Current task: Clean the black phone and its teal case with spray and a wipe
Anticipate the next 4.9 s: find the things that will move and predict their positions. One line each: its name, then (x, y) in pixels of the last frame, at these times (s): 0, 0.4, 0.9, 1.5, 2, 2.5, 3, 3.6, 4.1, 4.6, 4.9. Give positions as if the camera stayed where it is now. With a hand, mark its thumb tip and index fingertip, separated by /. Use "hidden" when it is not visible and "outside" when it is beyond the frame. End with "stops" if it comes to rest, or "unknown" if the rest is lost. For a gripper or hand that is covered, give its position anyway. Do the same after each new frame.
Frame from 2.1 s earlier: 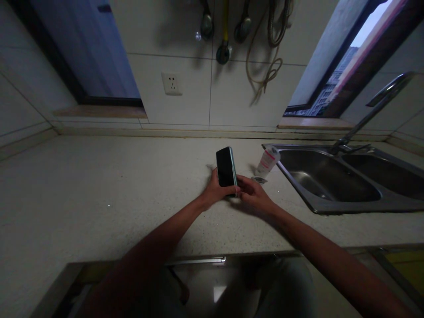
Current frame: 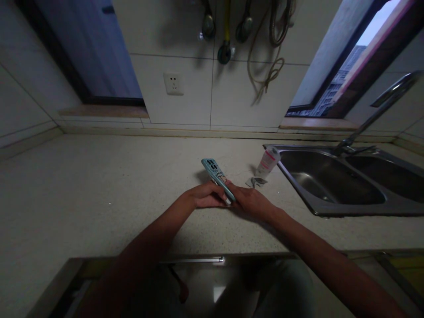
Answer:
black phone: (219, 185) (220, 187) (218, 186) (222, 185) (220, 182) (221, 173) (221, 166) (201, 173) (198, 174) (197, 176) (196, 177)
teal phone case: (219, 179) (219, 179) (218, 177) (219, 178) (220, 174) (226, 171) (233, 174) (232, 176) (225, 181) (223, 184) (223, 185)
left hand: (225, 201)/(230, 190) (224, 201)/(231, 192) (223, 198)/(230, 191) (224, 200)/(231, 191) (225, 194)/(229, 189) (231, 187)/(228, 181) (225, 167)/(216, 171) (200, 169)/(191, 168) (198, 171)/(188, 168) (198, 172)/(186, 172) (198, 172)/(187, 172)
right hand: (229, 201)/(222, 185) (231, 200)/(223, 185) (228, 200)/(225, 179) (229, 200)/(224, 187) (231, 194)/(225, 183) (229, 197)/(225, 180) (240, 182)/(236, 172) (238, 181)/(241, 177) (232, 192)/(234, 186) (233, 194)/(234, 189) (234, 196)/(232, 185)

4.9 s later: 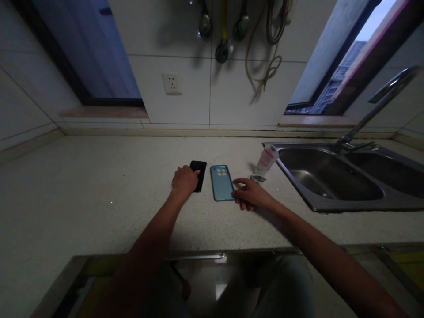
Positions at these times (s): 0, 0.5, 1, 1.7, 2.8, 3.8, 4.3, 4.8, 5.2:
clear bottle with pink label: (266, 160) (266, 160) (266, 160) (266, 160) (266, 160) (267, 159) (258, 162) (246, 171) (246, 175)
left hand: (197, 171)/(187, 171) (197, 170)/(186, 168) (231, 194)/(228, 188) (229, 203)/(226, 198) (228, 202)/(223, 197) (228, 190)/(223, 192) (233, 179)/(229, 170) (237, 178)/(231, 180) (234, 179)/(231, 185)
right hand: (233, 194)/(231, 183) (238, 181)/(235, 183) (237, 178)/(244, 184) (241, 174)/(242, 179) (237, 183)/(241, 189) (261, 163)/(267, 161) (260, 162)/(258, 163) (248, 172)/(246, 170) (251, 170)/(245, 168)

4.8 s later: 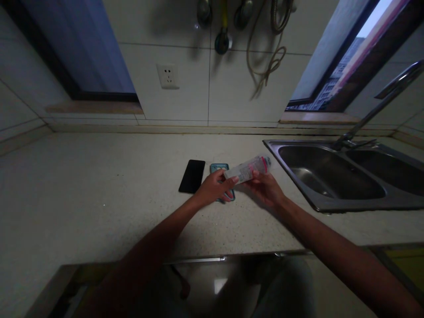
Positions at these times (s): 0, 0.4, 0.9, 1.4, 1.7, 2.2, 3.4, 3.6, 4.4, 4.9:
clear bottle with pink label: (247, 170) (248, 174) (248, 173) (253, 167) (260, 166) (275, 159) (283, 155) (282, 155) (274, 169) (262, 176)
small grey-white wipe: (256, 180) (256, 180) (256, 180) (256, 180) (256, 180) (256, 180) (239, 168) (236, 171) (233, 171) (229, 174)
left hand: (239, 178)/(232, 180) (236, 179)/(232, 185) (230, 177)/(232, 179) (223, 169)/(227, 166) (226, 173)/(228, 170) (233, 178)/(237, 180) (233, 166)/(237, 166) (231, 166)/(238, 167) (235, 171)/(238, 166) (231, 167)/(237, 164)
right hand: (251, 172)/(248, 169) (253, 169)/(246, 168) (256, 168)/(250, 166) (272, 157)/(258, 158) (282, 154)/(259, 155) (291, 158)/(280, 152) (293, 150)/(292, 151) (282, 152)/(287, 148) (266, 177)/(275, 158) (251, 185)/(256, 167)

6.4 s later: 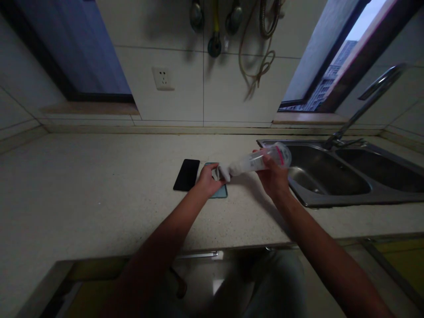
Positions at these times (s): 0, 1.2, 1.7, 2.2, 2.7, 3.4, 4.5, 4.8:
teal phone case: (217, 185) (217, 185) (217, 185) (217, 185) (217, 185) (218, 180) (228, 172) (227, 175)
clear bottle with pink label: (262, 160) (251, 168) (265, 160) (264, 158) stops
small grey-white wipe: (222, 173) (219, 172) (210, 164) (219, 164) (230, 171) (238, 173) (243, 167) (244, 166)
left hand: (219, 166)/(221, 163) (216, 161)/(224, 160) (208, 154)/(213, 155) (222, 161)/(219, 163) (233, 167)/(233, 166) (206, 174)/(207, 173) (221, 154)/(224, 160) (217, 150)/(233, 160)
right hand: (263, 156)/(260, 152) (240, 173)/(243, 161) (256, 163)/(261, 156) unknown

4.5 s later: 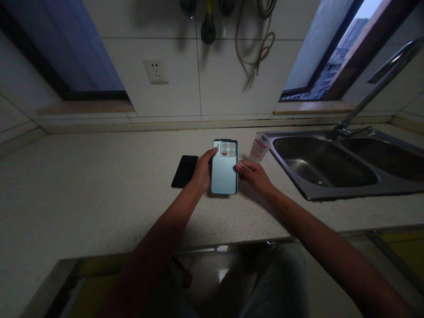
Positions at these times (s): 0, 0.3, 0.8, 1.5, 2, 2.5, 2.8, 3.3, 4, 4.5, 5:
teal phone case: (225, 167) (224, 171) (224, 173) (226, 180) (223, 175) (231, 180) (231, 183) (215, 171) (229, 182) (224, 179) (217, 170)
small grey-white wipe: (241, 162) (242, 160) (243, 154) (223, 160) (224, 176) (231, 161) (225, 164) (218, 187) (229, 164) (218, 159) (215, 184)
left hand: (218, 149)/(222, 155) (214, 145)/(231, 154) (211, 147)/(229, 157) (213, 154)/(234, 159) (209, 151)/(229, 156) (219, 154)/(239, 162) (219, 153)/(236, 161) (198, 150)/(220, 152) (215, 154)/(234, 162) (209, 151)/(226, 156) (201, 150)/(221, 155)
right hand: (235, 166)/(235, 174) (234, 166)/(233, 175) (244, 158)/(240, 153) (226, 180)/(214, 167) (222, 185)/(216, 178) (238, 160)/(232, 156) (225, 168)/(218, 163) (224, 193)/(217, 194) (235, 161)/(229, 160) (215, 160)/(210, 155) (216, 187)/(212, 191)

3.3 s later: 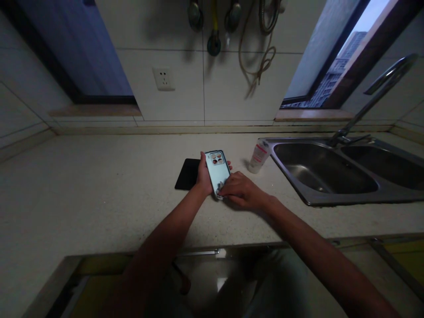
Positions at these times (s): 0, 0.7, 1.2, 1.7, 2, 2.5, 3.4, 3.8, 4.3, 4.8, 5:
teal phone case: (218, 174) (231, 185) (226, 183) (219, 173) (218, 175) (219, 175) (229, 184) (230, 187) (222, 178) (212, 174) (212, 174)
small grey-white wipe: (221, 190) (231, 168) (220, 163) (217, 186) (224, 188) (223, 170) (232, 165) (231, 167) (220, 179) (228, 190) (228, 188)
left hand: (201, 153)/(223, 156) (218, 158)/(236, 166) (212, 155)/(228, 160) (204, 153)/(224, 159) (204, 153)/(224, 159) (206, 151)/(222, 159) (212, 157)/(229, 170) (220, 159)/(237, 168) (208, 153)/(222, 166) (195, 153)/(213, 159) (194, 154)/(213, 159)
right hand: (226, 196)/(219, 197) (237, 165)/(231, 164) (217, 164)/(213, 159) (218, 189)/(214, 193) (232, 192)/(228, 197) (230, 176)/(225, 176) (233, 158)/(229, 157) (232, 161)/(226, 162) (217, 181)/(214, 178) (225, 193)/(224, 191) (227, 189)/(226, 189)

